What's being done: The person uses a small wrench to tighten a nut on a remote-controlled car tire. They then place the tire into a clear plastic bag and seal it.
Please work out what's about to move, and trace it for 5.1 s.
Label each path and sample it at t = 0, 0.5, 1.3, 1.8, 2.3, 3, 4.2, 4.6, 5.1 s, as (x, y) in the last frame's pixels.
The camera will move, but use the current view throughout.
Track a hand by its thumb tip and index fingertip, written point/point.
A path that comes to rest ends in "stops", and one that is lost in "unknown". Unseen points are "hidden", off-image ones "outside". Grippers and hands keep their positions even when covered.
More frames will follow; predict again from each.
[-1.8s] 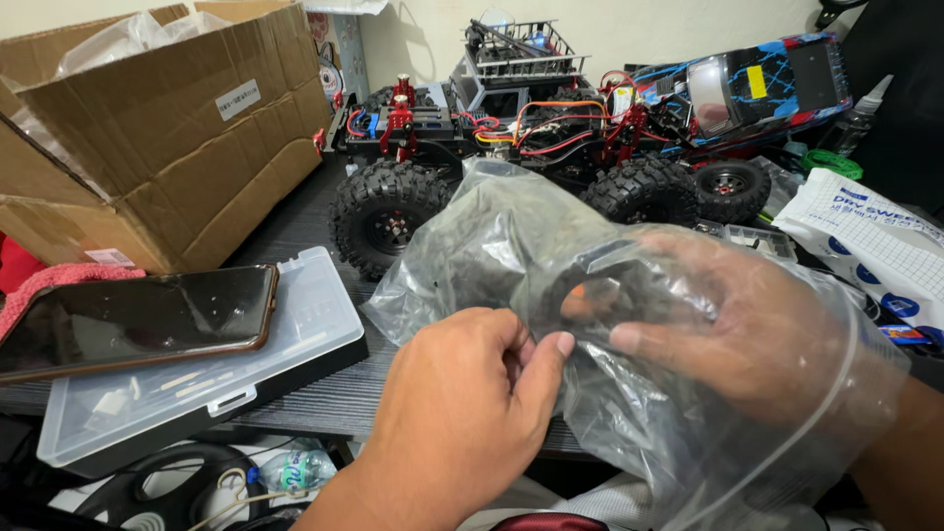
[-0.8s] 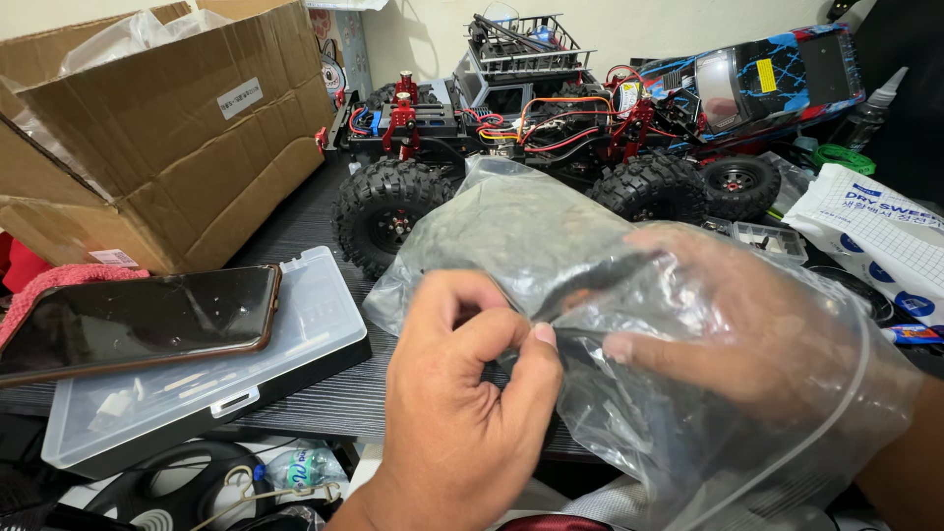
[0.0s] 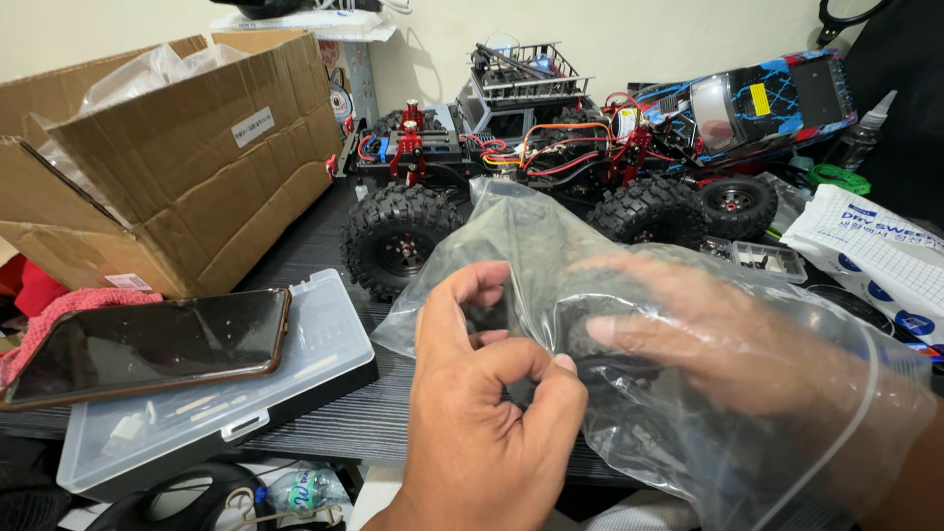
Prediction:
clear plastic zip bag: (649, 354) (650, 350) (643, 350) (663, 353) (649, 347) (659, 359) (511, 135) (512, 184) (548, 214)
loose black RC tire: (590, 347) (567, 343) (528, 336) (542, 338) (571, 355) (587, 360) (485, 234) (507, 285) (566, 299)
orange utility knife with strap: (583, 311) (583, 311) (583, 311) (583, 311) (583, 311) (583, 311) (583, 311) (607, 321) (555, 268)
left hand: (565, 370)/(554, 383) (587, 374)/(573, 376) (537, 334)/(490, 321) (533, 319)/(523, 299) (563, 319)/(557, 318) (587, 322)/(566, 308) (528, 280)/(421, 192) (519, 285)/(447, 213) (520, 285)/(516, 237)
right hand: (605, 331)/(575, 275) (572, 317)/(559, 256) (607, 322)/(566, 266) (585, 356)/(556, 297) (576, 356)/(550, 337) (586, 333)/(564, 312) (752, 191)/(732, 163) (584, 337)/(587, 304) (667, 377)/(718, 206)

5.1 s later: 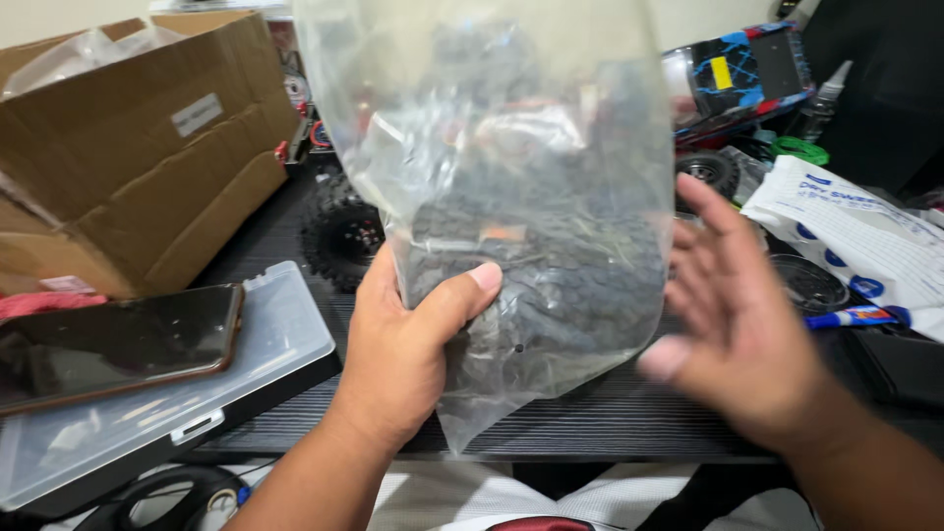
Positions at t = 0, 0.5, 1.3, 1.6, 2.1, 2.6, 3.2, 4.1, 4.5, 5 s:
clear plastic zip bag: (509, 199) (545, 196) (537, 213) (538, 216) (532, 227) (522, 238) (624, 199) (644, 257) (654, 274) (654, 292)
loose black RC tire: (531, 288) (575, 268) (563, 282) (559, 306) (553, 343) (543, 343) (576, 286) (522, 292) (518, 289) (524, 293)
left hand: (481, 275)/(479, 224) (524, 241)/(502, 192) (483, 165)/(483, 194) (455, 166)/(463, 201) (479, 265)/(474, 260) (479, 274)/(451, 250) (505, 263)/(505, 210) (400, 203)/(492, 218) (418, 227)/(480, 233) (433, 217)/(476, 249)
right hand: (638, 362)/(685, 186) (583, 354)/(644, 204) (658, 236)/(650, 173) (671, 207)/(687, 171) (601, 308)/(582, 275) (615, 277)/(595, 275) (724, 234)/(673, 241) (675, 275)/(614, 233) (586, 264)/(600, 240) (569, 260)/(599, 227)

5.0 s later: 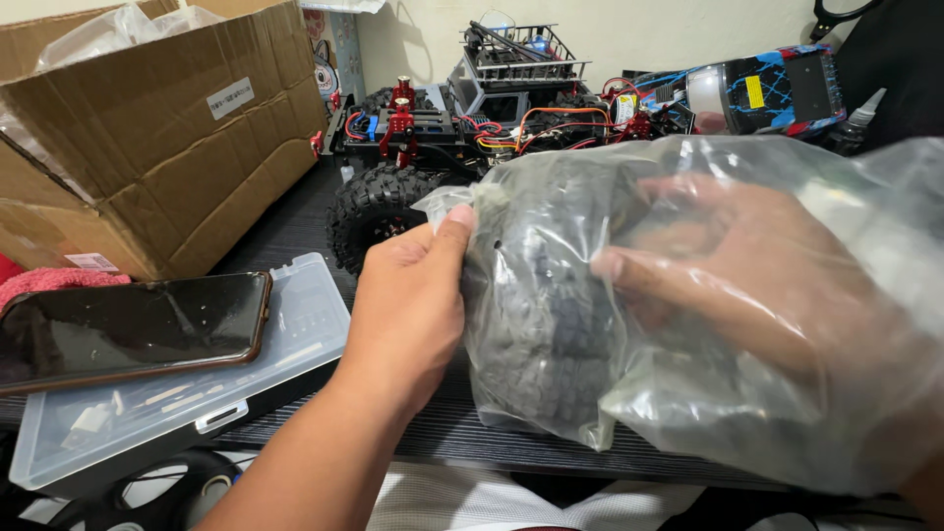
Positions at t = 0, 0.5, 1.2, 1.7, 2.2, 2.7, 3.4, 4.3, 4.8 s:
clear plastic zip bag: (686, 302) (686, 311) (684, 313) (674, 315) (672, 329) (675, 323) (694, 315) (669, 306) (681, 314)
loose black RC tire: (549, 295) (570, 295) (552, 292) (543, 309) (543, 323) (550, 308) (560, 279) (568, 273) (567, 273)
left hand: (463, 211)/(502, 247) (478, 212)/(527, 216) (545, 157)/(529, 172) (600, 182)/(581, 195) (608, 203)/(593, 205) (649, 165)/(616, 169) (491, 50)/(455, 65) (452, 198)/(466, 207) (448, 170)/(467, 171)
right hand: (601, 264)/(627, 232) (614, 239)/(642, 193) (625, 247)/(616, 192) (636, 244)/(647, 199) (612, 275)/(624, 236) (610, 273)/(628, 213) (609, 260)/(631, 207) (568, 278)/(621, 173) (581, 287)/(622, 171)

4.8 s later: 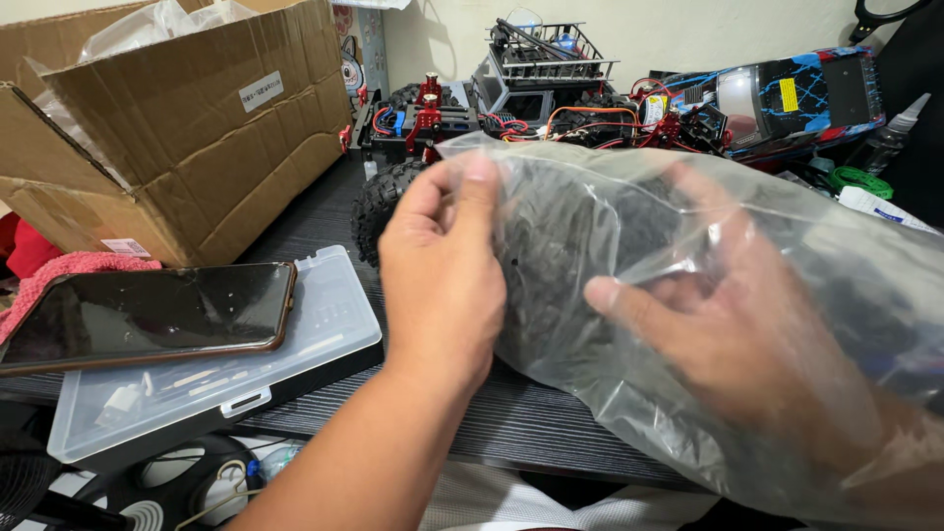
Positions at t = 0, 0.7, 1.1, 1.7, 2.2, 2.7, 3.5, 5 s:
clear plastic zip bag: (708, 317) (706, 309) (690, 319) (641, 233) (637, 188) (682, 218) (640, 228) (626, 191)
loose black RC tire: (590, 273) (586, 278) (578, 280) (550, 286) (589, 305) (657, 337) (640, 337) (645, 248)
left hand: (475, 166)/(493, 168) (534, 167)/(511, 135) (561, 217)/(508, 158) (484, 204)/(483, 175) (462, 218)/(503, 195) (527, 258)/(518, 247) (544, 216)/(550, 236) (493, 140)/(520, 148)
right hand: (604, 287)/(650, 172) (622, 277)/(656, 220) (608, 335)/(629, 204) (719, 181)/(673, 127) (700, 284)/(656, 249) (767, 244)/(706, 248) (725, 261)/(691, 277) (843, 184)/(782, 236)

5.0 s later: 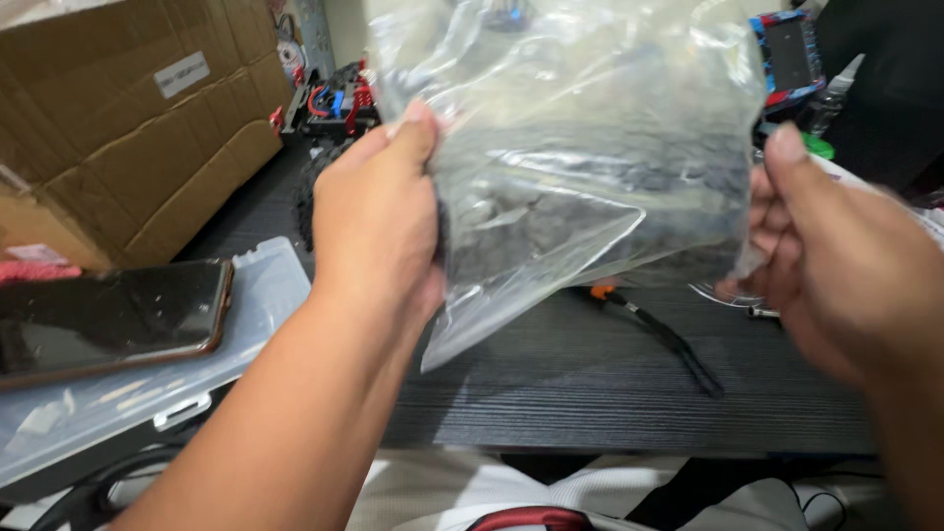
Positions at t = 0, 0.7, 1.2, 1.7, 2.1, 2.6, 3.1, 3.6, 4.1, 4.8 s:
clear plastic zip bag: (568, 155) (533, 190) (547, 225) (566, 292) (529, 273) (542, 261) (562, 260) (571, 257) (546, 263) (540, 249)
loose black RC tire: (590, 214) (605, 283) (627, 288) (618, 300) (611, 313) (638, 246) (632, 258) (645, 263) (651, 263) (632, 252)
left hand: (422, 106)/(454, 114) (409, 229)/(443, 246) (465, 292)/(477, 346) (731, 195)/(651, 39) (728, 266)/(615, 185) (694, 288)/(637, 110) (673, 282)/(646, 130) (674, 308)/(656, 143) (683, 308)/(657, 129) (674, 282)/(610, 141)
right hand: (779, 135)/(725, 194) (784, 205)/(776, 183) (781, 149)/(745, 127) (771, 125)/(732, 112) (736, 130)/(711, 150) (771, 181)/(737, 149) (711, 249)/(695, 201) (719, 222)/(664, 191) (741, 169)/(727, 165) (739, 190)/(725, 179)

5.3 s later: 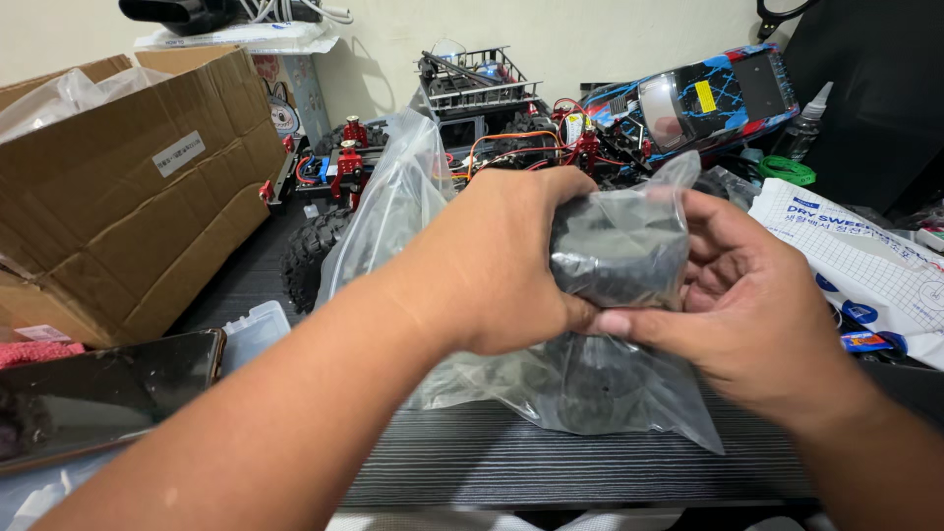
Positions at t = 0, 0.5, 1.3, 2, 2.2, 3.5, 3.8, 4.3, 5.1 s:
clear plastic zip bag: (524, 302) (526, 300) (511, 296) (534, 284) (534, 280) (532, 318) (595, 160) (574, 206) (562, 275)
loose black RC tire: (612, 295) (612, 301) (601, 311) (594, 306) (589, 303) (619, 294) (721, 209) (621, 295) (569, 376)
left hand: (590, 323)/(571, 212) (611, 354)/(603, 186) (616, 295)/(621, 209) (591, 354)/(526, 218) (583, 364)/(545, 195) (577, 281)/(514, 248) (534, 234)/(295, 137) (495, 183)/(525, 228) (530, 290)/(549, 284)
right hand: (619, 322)/(647, 195) (673, 284)/(664, 232) (645, 293)/(643, 256) (622, 323)/(624, 257) (641, 311)/(634, 290) (605, 311)/(633, 177) (726, 182)/(718, 130) (745, 206)/(680, 167) (641, 221)/(620, 265)

